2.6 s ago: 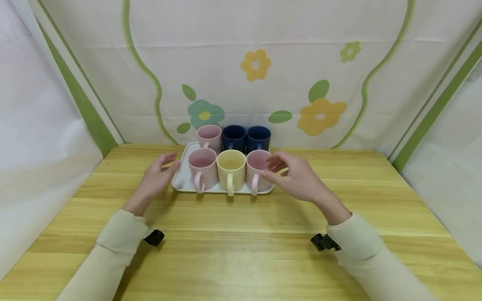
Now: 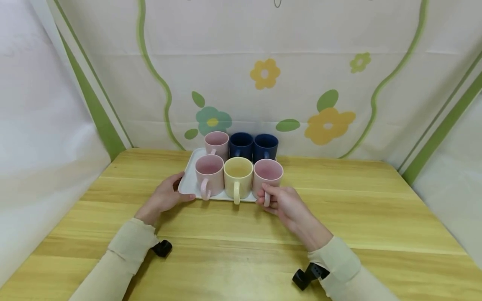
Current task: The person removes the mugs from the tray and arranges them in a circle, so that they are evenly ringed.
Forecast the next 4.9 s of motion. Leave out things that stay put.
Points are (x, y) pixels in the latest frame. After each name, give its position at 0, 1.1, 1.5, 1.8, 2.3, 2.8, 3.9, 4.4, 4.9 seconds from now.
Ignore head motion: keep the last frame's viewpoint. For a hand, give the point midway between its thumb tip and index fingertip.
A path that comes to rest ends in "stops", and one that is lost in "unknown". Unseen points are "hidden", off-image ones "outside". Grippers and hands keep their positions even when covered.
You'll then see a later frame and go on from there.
pink mug: (268, 176) (272, 171) (290, 158) (302, 154) (313, 154) (319, 158) (320, 156) stops
right hand: (261, 190) (270, 181) (289, 168) (302, 163) (315, 161) (322, 164) (324, 163) (322, 159) (330, 160)

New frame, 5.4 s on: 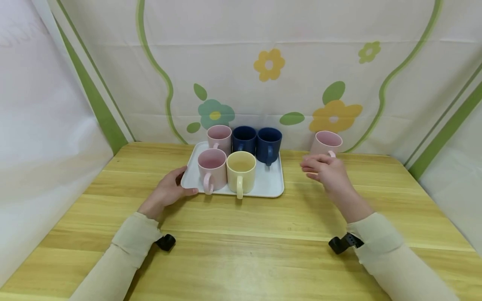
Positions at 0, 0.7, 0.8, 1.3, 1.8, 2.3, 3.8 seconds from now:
yellow mug: (241, 171) (241, 171) (241, 171) (241, 171) (241, 170) (244, 169) (307, 165)
right hand: (304, 159) (255, 185) (252, 186) (239, 187) (231, 184) (238, 182) (300, 168)

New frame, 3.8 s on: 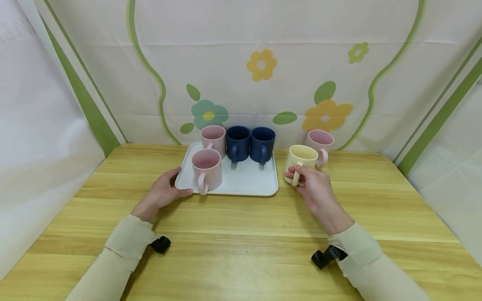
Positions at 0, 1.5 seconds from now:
yellow mug: (300, 164) (297, 152)
right hand: (294, 167) (281, 155)

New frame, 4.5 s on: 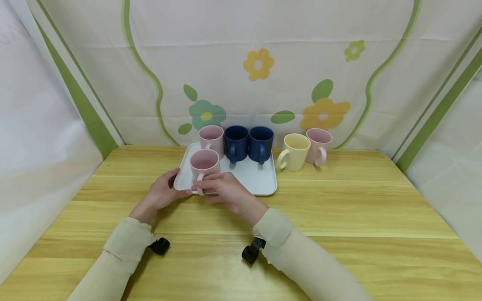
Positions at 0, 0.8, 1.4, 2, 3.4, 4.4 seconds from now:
pink mug: (205, 167) (209, 170) (220, 172) (240, 167) (308, 169) (342, 171)
right hand: (193, 184) (208, 182) (225, 178) (250, 175) (333, 183) (367, 184)

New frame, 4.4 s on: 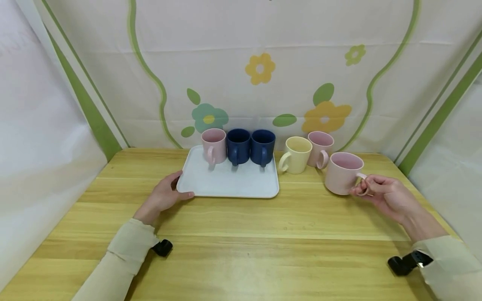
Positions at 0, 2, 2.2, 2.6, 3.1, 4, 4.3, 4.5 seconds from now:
pink mug: (343, 173) (344, 158) stops
right hand: (369, 186) (363, 161) (367, 155) (361, 144) (315, 141) (264, 150) (261, 152) (260, 154)

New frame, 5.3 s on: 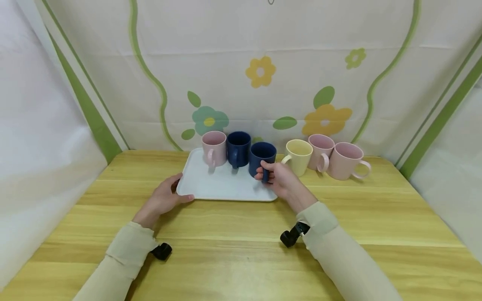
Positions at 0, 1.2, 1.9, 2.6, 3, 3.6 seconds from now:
dark blue mug: (262, 160) (263, 170) (279, 176) (317, 179) (340, 183) (352, 185)
right hand: (259, 166) (267, 179) (287, 187) (329, 192) (355, 197) (369, 198)

